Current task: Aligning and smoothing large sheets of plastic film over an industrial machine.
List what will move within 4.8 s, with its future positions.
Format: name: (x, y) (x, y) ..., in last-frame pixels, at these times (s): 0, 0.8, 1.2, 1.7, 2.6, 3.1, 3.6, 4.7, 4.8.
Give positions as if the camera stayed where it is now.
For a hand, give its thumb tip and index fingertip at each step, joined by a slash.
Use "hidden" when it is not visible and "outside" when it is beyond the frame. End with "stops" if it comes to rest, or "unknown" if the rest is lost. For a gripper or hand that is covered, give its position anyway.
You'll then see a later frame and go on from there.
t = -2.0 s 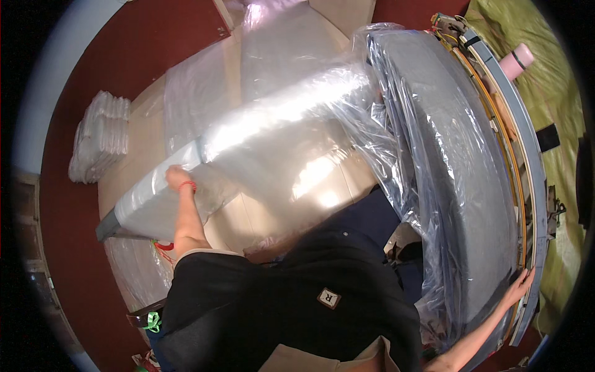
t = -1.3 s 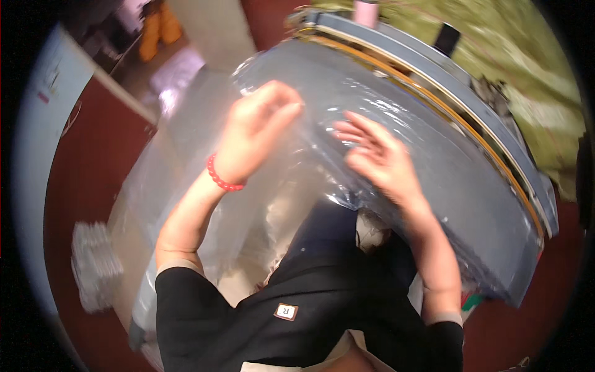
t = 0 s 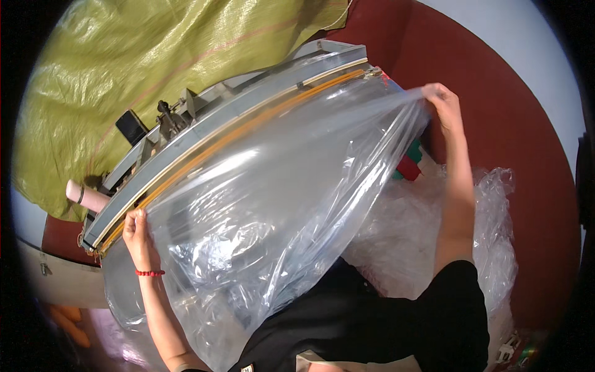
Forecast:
large clear plastic film sheet: (274, 209) (270, 211) (269, 210) (248, 214) (213, 263) (217, 266) (229, 235) (240, 209) (232, 214)
left hand: (142, 213)/(144, 218) (152, 238)/(155, 244) (146, 242)/(149, 248) (151, 262)/(150, 258) (141, 284)/(130, 273) (133, 261)/(129, 263) (108, 254)/(111, 254) (107, 253)/(110, 253) (113, 253)/(114, 254)
right hand: (425, 94)/(422, 91) (351, 104)/(361, 102) (348, 100)/(355, 99) (349, 98)/(350, 96) (388, 91)/(393, 90) (431, 91)/(430, 90) (413, 76)/(413, 76) (363, 69)/(359, 75) (360, 71)/(359, 76)

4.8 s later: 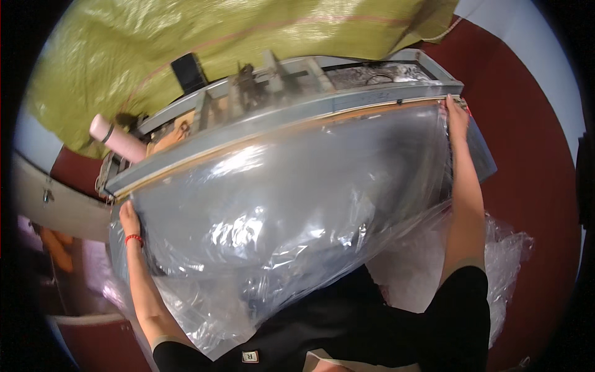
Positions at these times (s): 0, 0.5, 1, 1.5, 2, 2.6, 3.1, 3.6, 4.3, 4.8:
large clear plastic film sheet: (288, 205) (242, 259) (224, 278) (246, 264) (263, 248) (262, 261) (292, 223) (306, 197) (286, 211) (227, 263)
left hand: (130, 201)/(130, 201) (146, 240)/(149, 240) (169, 250)/(169, 248) (104, 268)/(105, 267) (166, 230)/(159, 217) (159, 215)/(148, 214) (132, 197)/(136, 197) (124, 188)/(126, 193) (124, 208)/(127, 212) (137, 239)/(139, 238)
right hand: (452, 101)/(448, 104) (405, 115)/(410, 96) (226, 190)/(231, 189) (476, 134)/(477, 137) (493, 154)/(493, 156) (522, 164)/(520, 161) (500, 126)/(496, 124) (447, 98)/(449, 102) (466, 111)/(466, 111) (295, 140)/(294, 112)

